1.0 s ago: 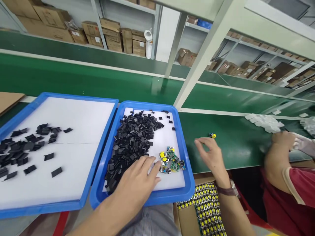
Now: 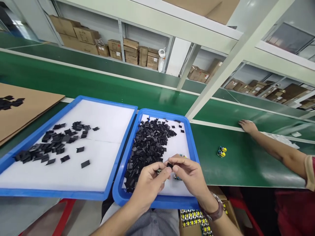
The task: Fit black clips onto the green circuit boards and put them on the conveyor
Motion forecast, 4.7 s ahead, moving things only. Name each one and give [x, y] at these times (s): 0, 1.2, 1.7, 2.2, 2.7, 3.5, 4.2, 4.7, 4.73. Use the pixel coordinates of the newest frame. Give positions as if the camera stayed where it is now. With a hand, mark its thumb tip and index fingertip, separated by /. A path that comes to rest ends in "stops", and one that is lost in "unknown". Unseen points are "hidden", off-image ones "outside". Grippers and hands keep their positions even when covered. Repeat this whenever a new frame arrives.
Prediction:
green circuit board with yellow part: [160, 171] [167, 172] [171, 179] [169, 183] [169, 183] [168, 186] [163, 184] [218, 161] [219, 160]
black clip: [169, 165] [175, 175] [173, 180] [171, 182] [170, 185] [169, 183] [164, 181] hidden hidden
left hand: [171, 167]/[169, 176] [168, 181]/[165, 166] [164, 184]/[167, 171] [167, 191]/[167, 180] [167, 192]/[169, 179] [166, 191]/[168, 178] [163, 190]/[166, 178] [171, 185]/[174, 173] [171, 184]/[174, 173]
right hand: [174, 168]/[170, 161] [176, 177]/[175, 172] [176, 185]/[174, 179] [174, 189]/[171, 185] [173, 188]/[170, 188] [174, 194]/[173, 181] [167, 196]/[165, 183] [221, 157]/[220, 154] [222, 156]/[221, 154]

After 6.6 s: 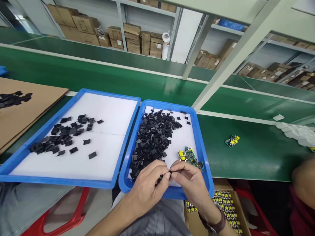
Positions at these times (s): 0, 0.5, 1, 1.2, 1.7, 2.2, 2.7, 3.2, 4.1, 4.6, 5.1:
green circuit board with yellow part: [160, 178] [167, 168] [171, 173] [170, 175] [171, 178] [170, 174] [169, 174] [220, 153] [226, 142] stops
green circuit board with yellow part: [182, 156] [182, 156] [182, 156] [182, 156] [182, 156] [182, 156] [182, 156] [182, 156] [166, 168] [159, 165] [156, 163]
black clip: [170, 172] [177, 174] [174, 173] [173, 175] [175, 178] [175, 171] [170, 172] hidden hidden hidden hidden
black clip: hidden hidden hidden hidden hidden hidden hidden hidden hidden [169, 141] [163, 156]
left hand: [167, 175]/[171, 178] [168, 175]/[168, 157] [172, 183]/[172, 166] [172, 185]/[174, 168] [173, 187]/[177, 169] [168, 179]/[175, 167] [168, 179]/[174, 167] [177, 170]/[178, 160] [166, 173]/[171, 161] [157, 166]/[161, 157] [161, 165]/[165, 161]
right hand: [171, 175]/[171, 173] [179, 177]/[179, 173] [177, 177]/[175, 173] [177, 178]/[173, 176] [177, 178]/[173, 179] [177, 181]/[176, 169] [171, 184]/[172, 174] [222, 150]/[220, 152] [169, 143]/[167, 143] [171, 143]/[169, 141] [168, 164]/[165, 163]

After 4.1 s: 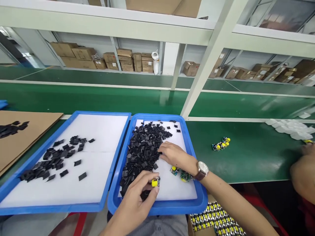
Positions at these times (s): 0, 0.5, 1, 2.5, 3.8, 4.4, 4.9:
green circuit board with yellow part: [155, 182] [145, 180] [142, 179] [158, 185] [158, 189] stops
black clip: hidden [161, 153] [150, 169] [164, 186] [162, 189] stops
left hand: [155, 188]/[160, 174] [144, 181]/[149, 171] [147, 179]/[153, 175] [156, 194]/[159, 180] [158, 197]/[161, 180] [159, 198]/[161, 182] [161, 199]/[163, 179]
right hand: [161, 155]/[159, 155] [163, 154]/[161, 153] [156, 178]/[152, 177] [169, 188]/[166, 187] [165, 193]/[161, 190] [165, 195]/[161, 196] [164, 190]/[162, 186]

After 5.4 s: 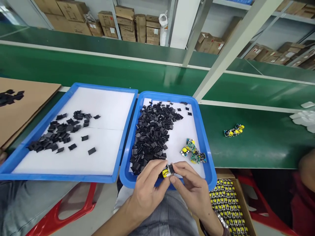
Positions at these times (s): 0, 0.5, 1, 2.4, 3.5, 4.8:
green circuit board with yellow part: [167, 172] [165, 172] [198, 156] [231, 127] stops
green circuit board with yellow part: [185, 151] [185, 151] [185, 151] [153, 165] hidden [172, 168]
left hand: [166, 174]/[170, 163] [164, 173]/[168, 162] [182, 173]/[187, 157] [149, 163]/[156, 154] [169, 162]/[174, 160] [174, 177]/[174, 159]
right hand: [173, 178]/[170, 168] [172, 176]/[166, 170] [202, 159]/[201, 155] [171, 136]/[169, 140] [174, 166]/[172, 163] [179, 172]/[177, 169]

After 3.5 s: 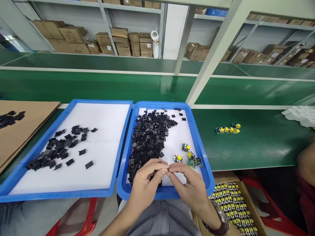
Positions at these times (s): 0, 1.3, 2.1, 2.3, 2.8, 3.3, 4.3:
left hand: [165, 169]/[170, 168] [170, 185]/[170, 167] [171, 185]/[173, 170] [170, 185]/[173, 169] [169, 184]/[172, 165] [168, 183]/[169, 170] [166, 184]/[172, 175]
right hand: [170, 174]/[167, 171] [175, 180]/[172, 177] [175, 179]/[171, 178] [174, 179]/[172, 178] [173, 175]/[171, 172] [174, 176]/[172, 177] [172, 179]/[171, 182]

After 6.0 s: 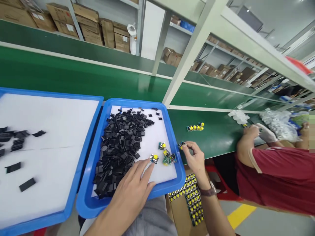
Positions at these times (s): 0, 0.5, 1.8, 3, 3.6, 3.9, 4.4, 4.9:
green circuit board with yellow part: [182, 146] [187, 126] [194, 133] stops
green circuit board with yellow part: [154, 158] hidden hidden [141, 177] [143, 179] stops
black clip: hidden hidden [133, 176] [145, 176] stops
left hand: [153, 179]/[156, 164] [146, 167]/[155, 163] [129, 180]/[136, 182] [139, 181]/[141, 170] [146, 188]/[147, 170] stops
right hand: [183, 147]/[181, 147] [184, 126]/[184, 123] [138, 183]/[133, 176] [150, 182]/[147, 176] [151, 182]/[149, 182] [150, 181]/[149, 182] [149, 180]/[150, 180] [149, 179]/[146, 181]

